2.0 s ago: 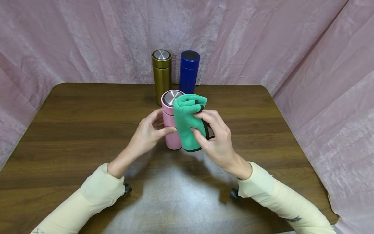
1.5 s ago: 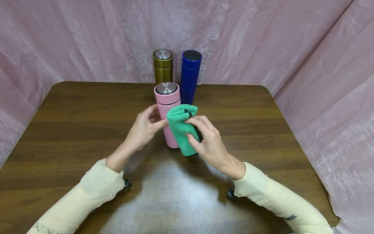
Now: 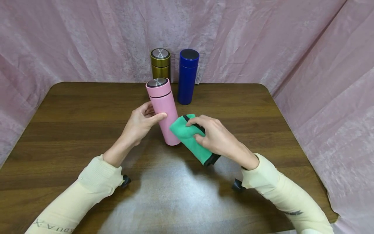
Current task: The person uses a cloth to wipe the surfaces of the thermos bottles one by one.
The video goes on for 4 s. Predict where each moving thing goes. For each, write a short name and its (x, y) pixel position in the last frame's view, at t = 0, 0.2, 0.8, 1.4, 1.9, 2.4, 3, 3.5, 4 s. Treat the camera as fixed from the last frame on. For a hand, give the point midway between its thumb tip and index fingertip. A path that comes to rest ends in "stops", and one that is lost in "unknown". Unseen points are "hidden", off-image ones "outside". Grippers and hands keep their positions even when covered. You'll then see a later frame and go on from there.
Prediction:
pink thermos bottle: (165, 113) (166, 114) (166, 114) (163, 112) (163, 112) (162, 112) (154, 107) (147, 105) (151, 107)
green cleaning cloth: (192, 140) (189, 123) (181, 114) (181, 128) (184, 142) (189, 152) (199, 154) (199, 144) (188, 144)
left hand: (162, 108) (162, 108) (165, 109) (161, 108) (160, 107) (159, 106) (149, 103) (139, 100) (142, 101)
right hand: (189, 130) (190, 113) (182, 106) (182, 121) (184, 135) (188, 145) (198, 145) (203, 138) (195, 140)

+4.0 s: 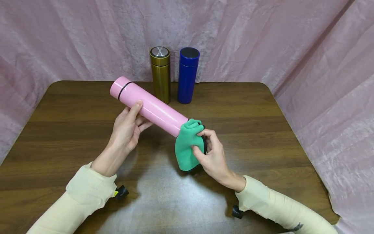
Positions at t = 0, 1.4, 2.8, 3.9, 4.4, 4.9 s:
green cleaning cloth: (188, 145) (186, 148) (187, 147) (194, 137) (193, 139) (190, 145)
right hand: (195, 140) (191, 137) (194, 141) (202, 128) (200, 130) (195, 133)

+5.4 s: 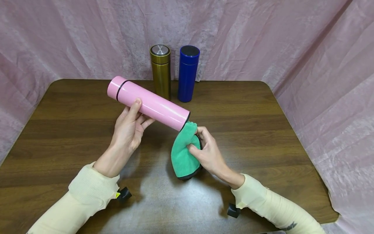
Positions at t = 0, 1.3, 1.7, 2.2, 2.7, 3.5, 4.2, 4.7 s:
pink thermos bottle: (150, 104) (119, 84) (117, 76) (126, 75) (130, 76) (133, 77) stops
green cleaning cloth: (185, 151) (193, 155) (193, 156) (191, 158) (190, 157) (200, 125) (197, 111) (195, 118)
left hand: (139, 98) (114, 79) (114, 73) (124, 71) (128, 71) (131, 74) (114, 93) (112, 102)
right hand: (187, 139) (196, 144) (196, 145) (194, 146) (192, 145) (204, 116) (201, 104) (198, 110)

